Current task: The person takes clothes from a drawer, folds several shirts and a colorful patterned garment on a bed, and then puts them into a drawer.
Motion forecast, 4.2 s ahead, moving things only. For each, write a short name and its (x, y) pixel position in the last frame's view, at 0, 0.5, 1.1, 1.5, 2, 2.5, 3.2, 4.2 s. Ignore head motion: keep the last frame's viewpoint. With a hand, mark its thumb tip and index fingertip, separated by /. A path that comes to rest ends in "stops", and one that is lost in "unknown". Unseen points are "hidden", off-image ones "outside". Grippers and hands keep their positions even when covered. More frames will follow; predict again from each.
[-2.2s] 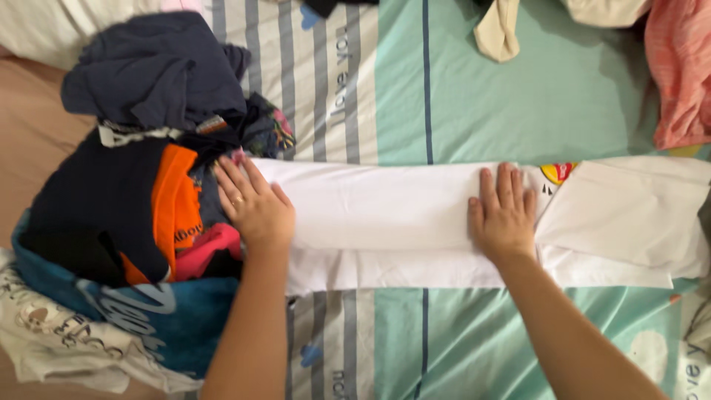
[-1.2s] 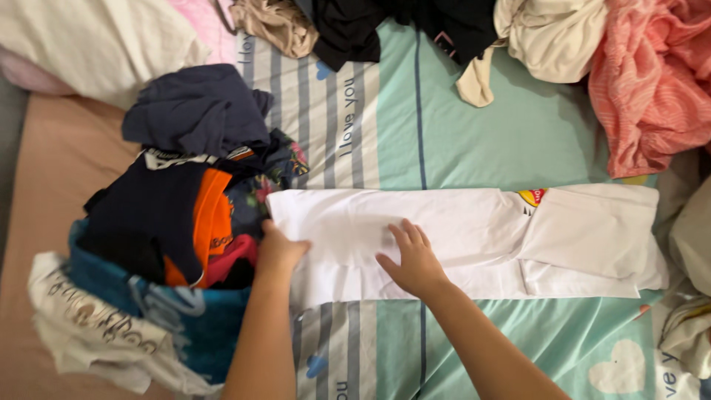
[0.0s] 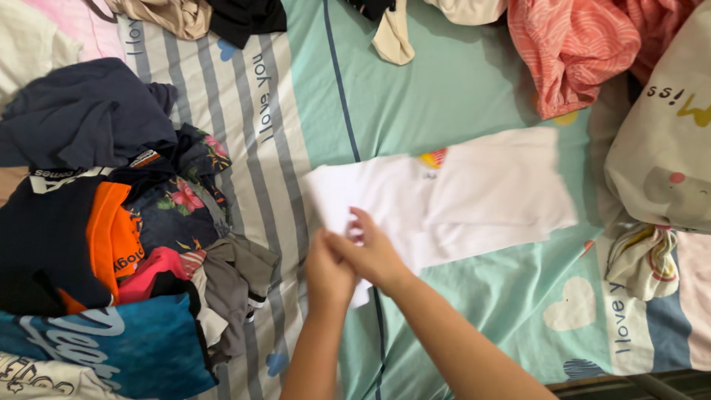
white T-shirt with yellow and red logo: (444, 206) (436, 212) (451, 204) (444, 193) (444, 193) (436, 205) outside outside
left hand: (353, 235)/(345, 235) (406, 234)/(396, 212) (426, 208)/(420, 175) (423, 180)/(421, 148) (425, 204)/(420, 172) (383, 211)/(371, 214) outside unknown
right hand: (331, 238)/(351, 211) (481, 191)/(474, 181) (434, 210)/(434, 184) (443, 176)/(453, 143) (446, 206)/(445, 180) (467, 201)/(466, 209) outside unknown

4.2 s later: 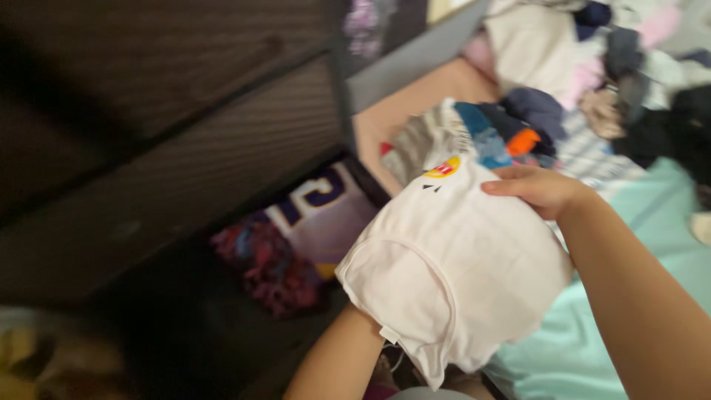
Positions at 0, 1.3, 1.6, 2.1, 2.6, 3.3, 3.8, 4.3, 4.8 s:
white T-shirt with yellow and red logo: (455, 267) (324, 223) (322, 216) (310, 218) (310, 218) hidden hidden hidden hidden
white T-shirt with script lettering print: (428, 136) (428, 136) (428, 136) (428, 136) (428, 136) (406, 143) (502, 168) (692, 220) outside
left hand: (402, 216)/(449, 209) (278, 211)/(275, 208) (331, 230)/(313, 200) (371, 189)/(361, 172) (459, 163)/(450, 155) (428, 133)/(405, 136) (621, 170)/(613, 175) (679, 100)/(693, 111) outside
right hand: (482, 187)/(469, 194) (358, 226)/(370, 207) (331, 238)/(332, 208) (379, 235)/(378, 227) (564, 207)/(549, 204) (601, 215)/(587, 214) (574, 213)/(598, 208) outside outside

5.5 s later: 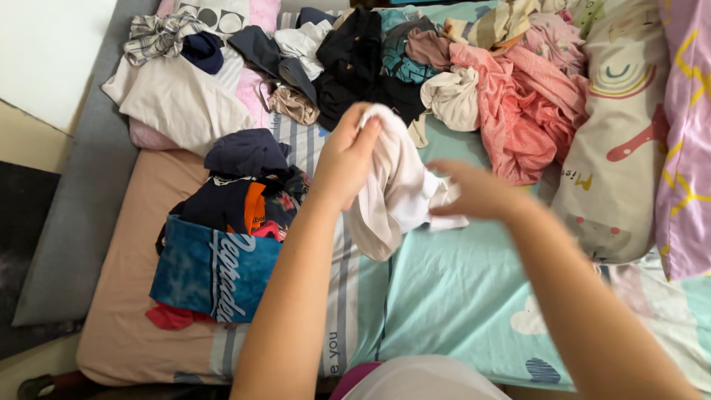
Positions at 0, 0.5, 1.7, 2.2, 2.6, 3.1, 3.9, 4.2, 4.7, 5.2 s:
white T-shirt with script lettering print: (391, 189) (372, 181) (392, 191) (383, 167) (384, 216) (405, 276) (408, 173) (393, 218) (388, 184) (392, 186)
left hand: (380, 130)/(382, 119) (311, 130)/(270, 107) (320, 130)/(327, 122) (271, 102)/(279, 97) (234, 191)/(234, 183) (321, 307)/(306, 306) (299, 225)/(285, 218) (301, 289)/(293, 289) (295, 202)/(293, 205) (323, 231)/(303, 235)
right hand: (429, 210)/(429, 163) (444, 173)/(433, 175) (452, 198)/(454, 165) (508, 152)/(501, 142) (486, 231)/(485, 215) (545, 282)/(547, 284) (544, 237)/(532, 216) (523, 292)/(512, 284) (506, 211)/(510, 207) (491, 238)/(496, 249)

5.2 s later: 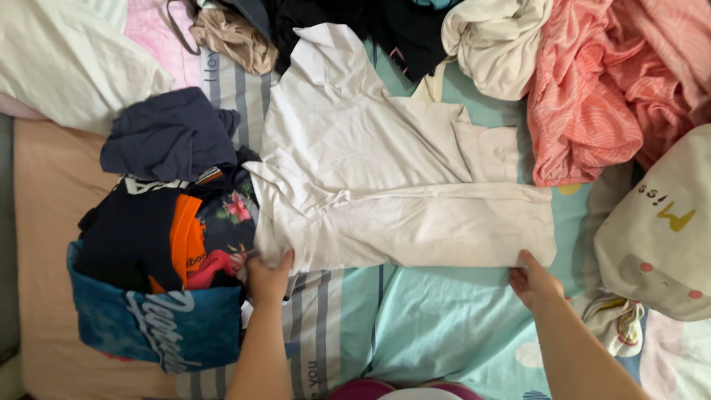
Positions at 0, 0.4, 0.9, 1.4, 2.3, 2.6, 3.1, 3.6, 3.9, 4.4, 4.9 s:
white T-shirt with script lettering print: (389, 178) (393, 208) (390, 260) (388, 265) (414, 241) (423, 223) (431, 210) (444, 200) (434, 187) (435, 183) (416, 176)
left hand: (288, 259)/(261, 262) (287, 313)/(287, 312) (280, 356)/(272, 350) (291, 363)/(282, 357) (323, 269)/(323, 239) (324, 258)/(323, 228) (333, 196)/(328, 171) (353, 130)/(333, 115) (324, 118)/(314, 114) (321, 230)/(324, 200) (321, 185)/(310, 174)
right hand: (524, 257)/(526, 267) (555, 277)/(553, 271) (504, 308)/(519, 302) (362, 296)/(364, 276) (488, 269)/(479, 253) (572, 240)/(573, 230) (569, 174)/(570, 168) (530, 170)/(537, 142) (550, 140)/(558, 128) (394, 224)/(389, 204) (373, 165)/(381, 160)

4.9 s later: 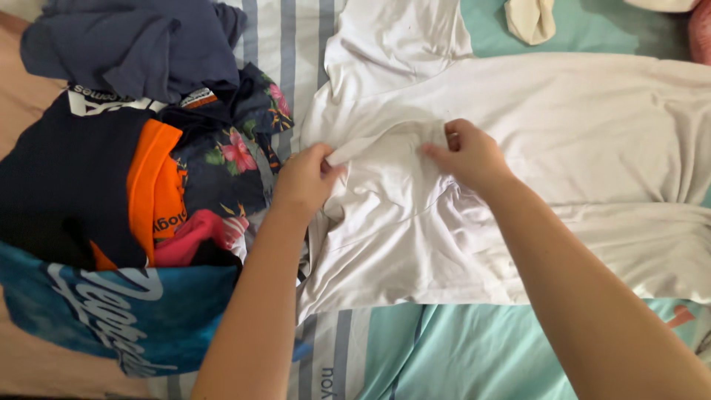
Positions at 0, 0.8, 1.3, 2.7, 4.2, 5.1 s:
white T-shirt with script lettering print: (500, 172) (516, 206) (542, 210) (556, 181) (481, 234) (493, 223)
left hand: (344, 167)/(328, 147) (314, 303)/(323, 287) (427, 274)/(419, 245) (407, 61)/(360, 20) (319, 152)/(296, 127) (359, 180)/(330, 141)
right hand: (431, 144)/(441, 138) (458, 307)/(444, 294) (640, 281)/(660, 251) outside (553, 183)/(559, 160) (609, 272)/(627, 249)

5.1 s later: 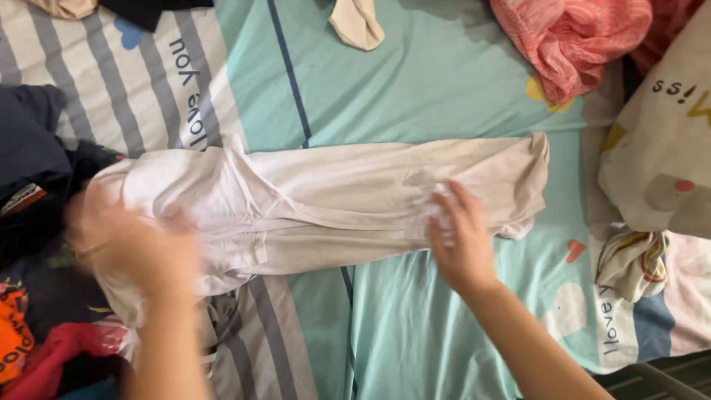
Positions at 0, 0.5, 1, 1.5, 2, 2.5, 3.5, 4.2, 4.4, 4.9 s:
white T-shirt with script lettering print: (322, 211) (318, 203) (341, 195) (352, 189) (341, 190) (318, 194) (272, 222) (346, 222) (446, 227) (363, 229)
left hand: (182, 215)/(120, 191) (431, 214)/(423, 185) (502, 230)/(499, 225) (471, 190)/(462, 153) (505, 187)/(493, 167) (502, 167)/(499, 164) (379, 232)/(372, 187) (383, 235)/(351, 206) (463, 260)/(436, 216) (313, 223)/(313, 201)
right hand: (429, 219)/(432, 195) (574, 218)/(577, 210) (560, 228)/(558, 228) (470, 193)/(474, 160) (539, 169)/(549, 162) (530, 161)/(520, 174) (379, 266)/(380, 232) (477, 213)/(480, 215) (566, 230)/(566, 220) (312, 319)/(319, 267)

